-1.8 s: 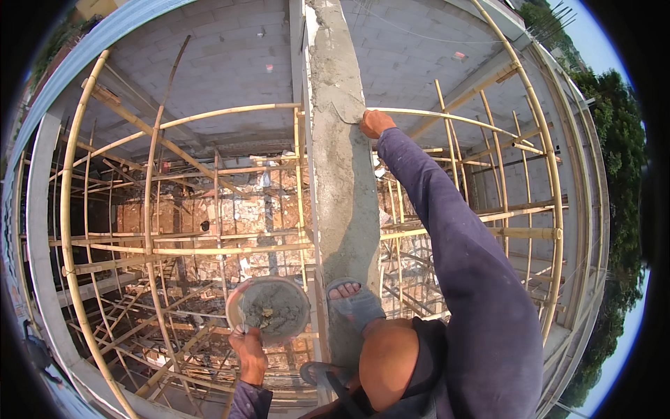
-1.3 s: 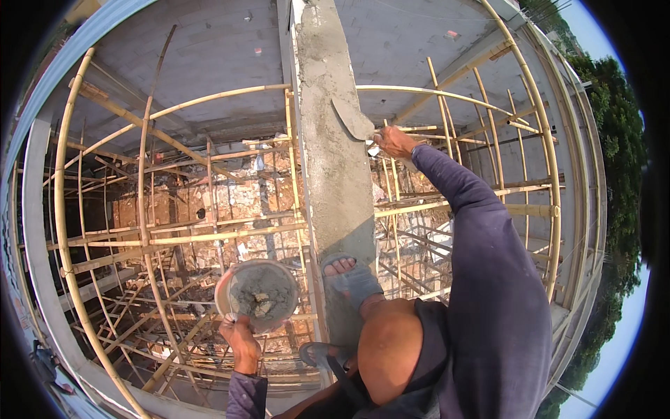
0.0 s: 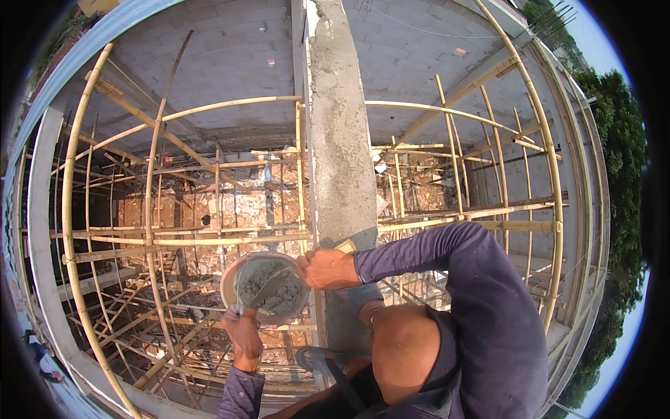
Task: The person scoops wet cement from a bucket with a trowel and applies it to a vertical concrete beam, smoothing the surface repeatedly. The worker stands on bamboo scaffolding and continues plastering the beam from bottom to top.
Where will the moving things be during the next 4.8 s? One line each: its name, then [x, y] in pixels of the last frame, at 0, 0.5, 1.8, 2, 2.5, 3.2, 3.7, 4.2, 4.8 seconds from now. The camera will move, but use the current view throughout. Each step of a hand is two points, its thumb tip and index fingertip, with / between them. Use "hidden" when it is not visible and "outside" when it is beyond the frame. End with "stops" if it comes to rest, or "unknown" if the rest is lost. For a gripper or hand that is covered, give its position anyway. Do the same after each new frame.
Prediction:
steel trowel with wooden handle: [285, 283] [275, 279] [292, 285] [292, 284] [339, 109] [369, 171] [385, 109] [373, 109] [372, 187]
right hand: [315, 276]/[308, 266] [305, 290]/[302, 286] [323, 295]/[330, 282] [322, 293]/[331, 282] [376, 155]/[361, 156] [397, 207]/[400, 193] [399, 127]/[410, 125] [386, 123]/[390, 122] [397, 192]/[408, 189]

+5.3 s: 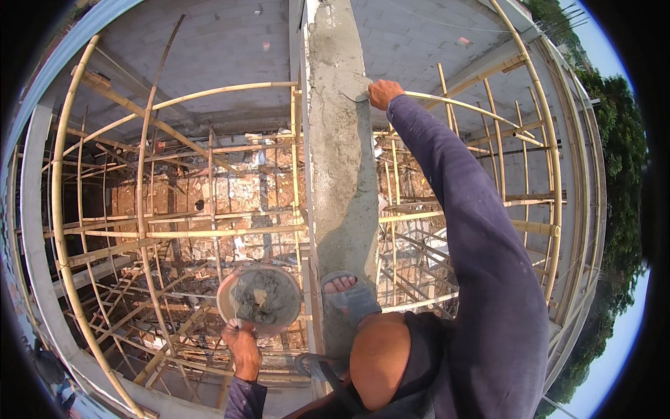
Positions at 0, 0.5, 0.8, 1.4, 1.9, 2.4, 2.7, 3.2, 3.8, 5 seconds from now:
steel trowel with wooden handle: [356, 89] [364, 192] [354, 166] [352, 206] [384, 174] [476, 196] [544, 206] [608, 173] [606, 111] [620, 239]
pink cement bucket with wire handle: [260, 299] [260, 302] [262, 305] [258, 307] [239, 320] [196, 404] outside hidden hidden hidden
left hand: [250, 324]/[246, 327] [248, 327]/[248, 328] [252, 326]/[250, 329] [248, 328]/[248, 330] [227, 343]/[226, 344] outside outside unknown
right hand: [374, 94]/[378, 95] [389, 204]/[400, 204] [381, 176]/[391, 177] [378, 216]/[387, 212] [401, 190]/[411, 189] [503, 236]/[506, 218] [564, 240]/[561, 226] [623, 223]/[618, 216] [627, 174]/[624, 164] [622, 284]/[618, 278]

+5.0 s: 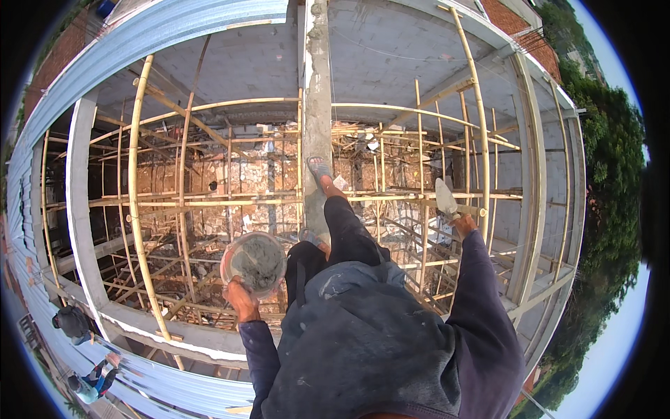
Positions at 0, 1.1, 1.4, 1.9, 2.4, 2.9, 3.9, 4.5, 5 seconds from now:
steel trowel with wooden handle: [447, 200] [435, 69] [443, 89] [449, 116] [439, 122] [424, 78] [377, 51] [323, 79] [338, 51]
pink cement bucket with wire handle: [253, 265] [252, 151] [250, 163] [249, 182] [250, 174] [256, 126] [261, 86] [269, 112] [277, 113]
left hand: [237, 277]/[238, 281] [232, 170]/[234, 175] [233, 180]/[236, 184] [230, 195]/[230, 198] [232, 187]/[231, 191] [238, 136]/[236, 141] [248, 93]/[247, 97] [259, 119]/[257, 120] [265, 120]/[261, 121]
right hand: [455, 225]/[451, 222] [449, 94]/[456, 92] [455, 111]/[463, 108] [457, 139]/[464, 140] [456, 146]/[448, 143] [436, 93]/[442, 94] [390, 59]/[399, 56] [339, 80]/[343, 74] [339, 62]/[346, 60]

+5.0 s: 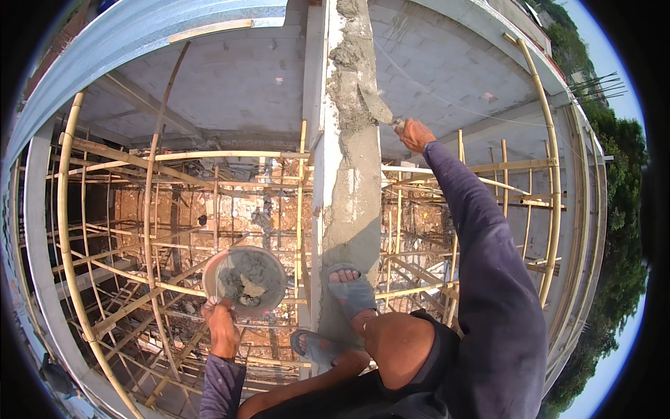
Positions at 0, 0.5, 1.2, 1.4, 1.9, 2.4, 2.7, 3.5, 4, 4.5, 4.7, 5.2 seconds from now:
steel trowel with wooden handle: [379, 109] [348, 113] [354, 104] [338, 174] [339, 159] [309, 187] [258, 260] [283, 280] [348, 123] [336, 111] [317, 116] [356, 181]
pink cement bucket with wire handle: [245, 282] [240, 289] [244, 293] [238, 293] [244, 298] [243, 294] [242, 292] [251, 289] [244, 277] [255, 290] [253, 287] [237, 284]
left hand: [221, 307]/[214, 306] [221, 309]/[218, 308] [224, 311]/[222, 313] [222, 314]/[219, 316] [227, 315]/[225, 318] [234, 310]/[234, 313] [239, 307]/[239, 312] [238, 302]/[236, 303] [233, 295]/[233, 296] [241, 302]/[239, 306] [241, 301]/[240, 304] [230, 301]/[230, 307]
right hand: [380, 138]/[393, 133] [376, 137]/[388, 131] [371, 125]/[386, 123] [372, 185]/[381, 172] [381, 159]/[385, 156] [355, 206]/[360, 192] [286, 259]/[281, 250] [310, 288]/[311, 279] [324, 170]/[340, 156] [355, 130]/[363, 136] [333, 130]/[348, 130] [377, 204]/[390, 200]

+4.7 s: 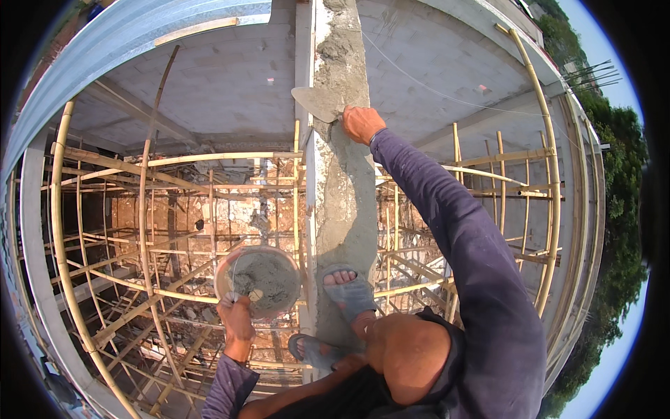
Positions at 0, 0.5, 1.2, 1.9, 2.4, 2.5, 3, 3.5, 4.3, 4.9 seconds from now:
steel trowel with wooden handle: [323, 104] [366, 171] [279, 296] [345, 185] [356, 176] [356, 209] [371, 220] [353, 204] [372, 230] [358, 230]
pink cement bucket with wire handle: [258, 283] [240, 280] [260, 290] [245, 276] [257, 285] [259, 286] [247, 281] [255, 285] stops
right hand: [341, 117]/[356, 118] [388, 196]/[401, 191] [304, 297]/[305, 291] [374, 178]/[368, 169] [383, 196]/[393, 199] [385, 215]/[395, 213] [399, 234]/[410, 236] [382, 202]/[395, 200] [398, 242]/[408, 240] [400, 228]/[398, 220]

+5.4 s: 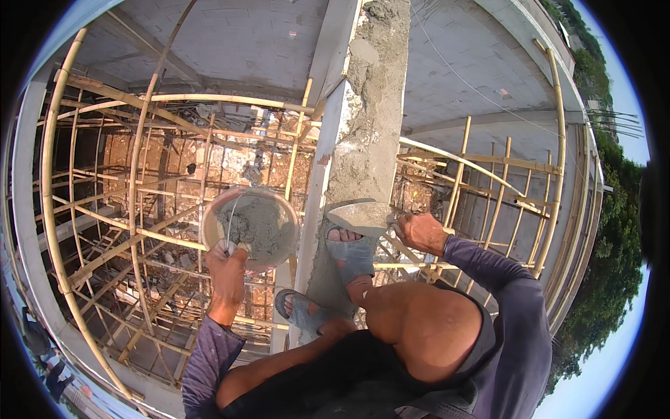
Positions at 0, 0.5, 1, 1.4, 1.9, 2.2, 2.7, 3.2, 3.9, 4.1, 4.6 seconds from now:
steel trowel with wooden handle: [364, 218] [390, 147] [272, 208] [278, 251] [295, 210] [355, 130] [373, 86] [378, 165] [360, 62] stops
pink cement bucket with wire handle: [251, 228] [250, 232] [258, 225] [265, 239] [249, 215] [245, 207] [262, 232] [248, 219] [258, 227] [258, 227] [255, 219]
left hand: [241, 252]/[239, 257] [240, 255]/[236, 261] [253, 244]/[253, 249] [258, 244]/[257, 246] [235, 240]/[234, 246] [233, 235]/[230, 240] [245, 246]/[243, 251] [239, 246]/[235, 251] [243, 249]/[243, 252] stops
right hand: [398, 229]/[406, 224] [415, 166]/[425, 170] [298, 207]/[295, 197] [308, 251]/[311, 245] [328, 231]/[341, 225] [358, 157]/[351, 169] [393, 121]/[400, 133] [401, 196]/[412, 198] [377, 68]/[381, 66] [380, 69]/[386, 69] [380, 74]/[383, 70]

